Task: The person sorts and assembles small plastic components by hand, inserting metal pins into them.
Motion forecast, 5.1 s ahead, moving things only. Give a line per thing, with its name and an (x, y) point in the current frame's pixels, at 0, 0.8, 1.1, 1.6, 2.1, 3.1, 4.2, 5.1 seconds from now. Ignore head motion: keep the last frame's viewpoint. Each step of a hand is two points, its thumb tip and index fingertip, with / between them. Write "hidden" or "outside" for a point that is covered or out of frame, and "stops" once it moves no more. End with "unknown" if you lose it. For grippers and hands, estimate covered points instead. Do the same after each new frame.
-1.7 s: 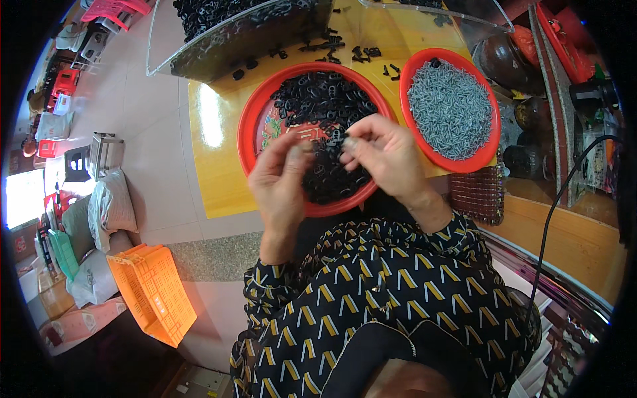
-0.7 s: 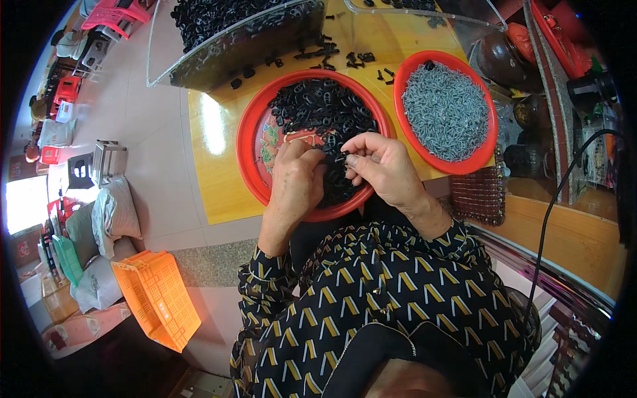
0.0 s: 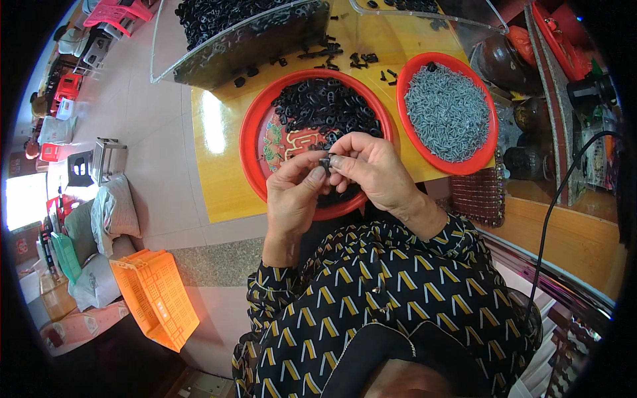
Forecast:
black plastic buckle: (323, 163) (321, 172) (323, 173) (326, 175) (326, 178) (336, 164) hidden hidden
small black pin piece: (329, 157) (335, 166) (335, 167) (333, 169) (331, 176) (338, 162) hidden hidden
left hand: (321, 171)/(321, 152) (324, 183)/(315, 160) (327, 185)/(318, 162) (331, 187)/(324, 164) (328, 186)/(324, 166) (330, 189)/(321, 163) outside (299, 188)/(293, 181)
right hand: (335, 160)/(330, 158) (337, 173)/(337, 166) (338, 173)/(338, 167) (336, 176)/(337, 172) (335, 175)/(334, 171) (346, 156)/(345, 154) (313, 152)/(307, 149) (318, 153)/(313, 150)

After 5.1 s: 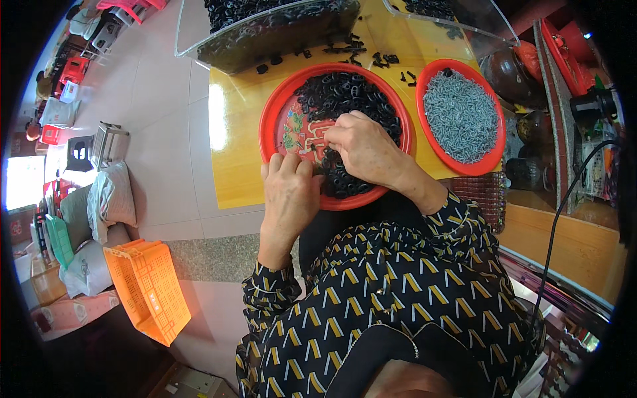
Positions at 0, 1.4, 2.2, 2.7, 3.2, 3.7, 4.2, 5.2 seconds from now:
black plastic buckle: hidden hidden hidden (343, 141) (350, 146) (352, 142) (354, 143) (349, 153)
small black pin piece: hidden hidden (360, 141) (354, 130) hidden hidden hidden (359, 155)
left hand: (317, 178)/(311, 170) (316, 176)/(318, 167) (325, 146)/(328, 139) (340, 147)/(342, 135) (347, 150)/(346, 134) (350, 146)/(351, 136) (351, 149)/(350, 142) (338, 153)/(334, 138)
right hand: (339, 144)/(334, 141) (349, 115)/(351, 114) (365, 145)/(361, 139) (357, 132)/(354, 128) (360, 143)/(352, 138) (358, 137)/(355, 129) (358, 146)/(354, 136) (360, 160)/(364, 149)

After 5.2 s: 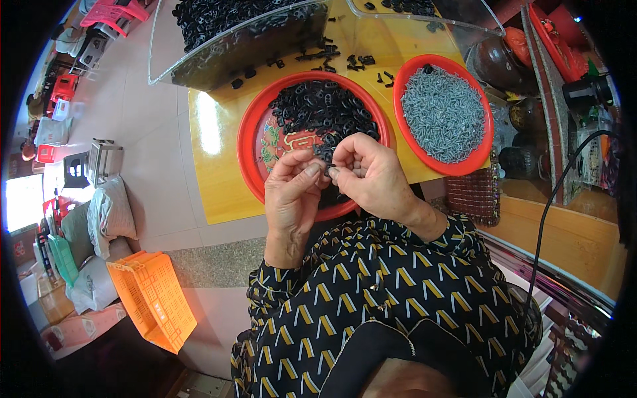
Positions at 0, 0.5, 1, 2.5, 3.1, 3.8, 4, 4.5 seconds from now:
small black pin piece: (332, 167) (332, 167) hidden (324, 178) (334, 159) (337, 164) stops
left hand: (311, 167)/(307, 152) (317, 173)/(311, 160) (325, 166)/(320, 158) (306, 176)/(303, 160) (308, 173)/(307, 163) (321, 181)/(317, 160) stops
right hand: (334, 171)/(337, 160) (334, 171)/(339, 163) (337, 166)/(340, 160) (331, 176)/(326, 174) (339, 164)/(335, 157) (339, 169)/(341, 162) stops

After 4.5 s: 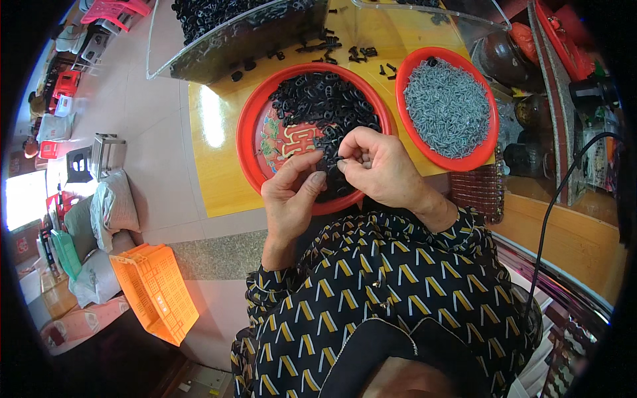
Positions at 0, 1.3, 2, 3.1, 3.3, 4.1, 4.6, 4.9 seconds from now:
left hand: (322, 176)/(320, 155) (328, 179)/(329, 160) (329, 176)/(329, 156) (292, 159)/(292, 147) (311, 146)/(315, 134) (304, 150)/(305, 142) (293, 162)/(292, 159) (304, 167)/(302, 161)
right hand: (342, 165)/(345, 160) (339, 172)/(341, 168) (339, 164)/(338, 162) (335, 126)/(336, 124) (344, 124)/(346, 117) (333, 144)/(330, 140) (333, 137)/(331, 132) (330, 154)/(325, 150)

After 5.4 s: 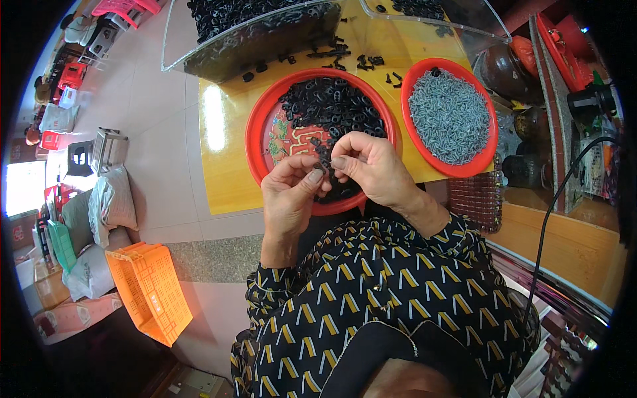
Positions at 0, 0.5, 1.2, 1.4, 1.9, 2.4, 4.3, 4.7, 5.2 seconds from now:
left hand: (319, 171)/(317, 159) (323, 173)/(321, 161) (324, 172)/(322, 161) (325, 171)/(322, 162) (320, 161)/(320, 153) (327, 168)/(324, 158) (328, 162)/(319, 145) (322, 171)/(318, 152) (328, 175)/(322, 154)
right hand: (333, 160)/(333, 161) (330, 164)/(332, 167) (333, 163)/(333, 169) (330, 164)/(332, 169) (327, 160)/(326, 163) (338, 163)/(336, 162) (346, 158)/(345, 155) (342, 158)/(342, 154) (342, 165)/(342, 158)

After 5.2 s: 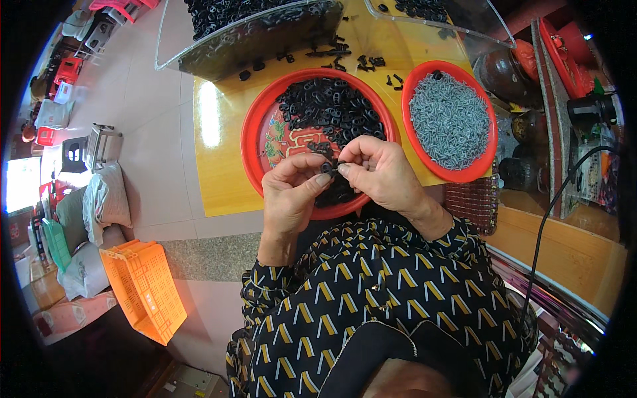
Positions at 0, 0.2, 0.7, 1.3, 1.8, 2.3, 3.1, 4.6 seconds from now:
small black pin piece: (338, 163) (338, 164) (335, 164) (347, 150) (342, 158) (341, 159) (332, 164) (326, 168)
right hand: (341, 169)/(341, 162) (341, 170)/(342, 166) (341, 166)/(337, 162) (353, 153)/(350, 149) (343, 164)/(344, 158) (343, 165)/(345, 161) (339, 165)/(337, 162) (335, 165)/(331, 167)

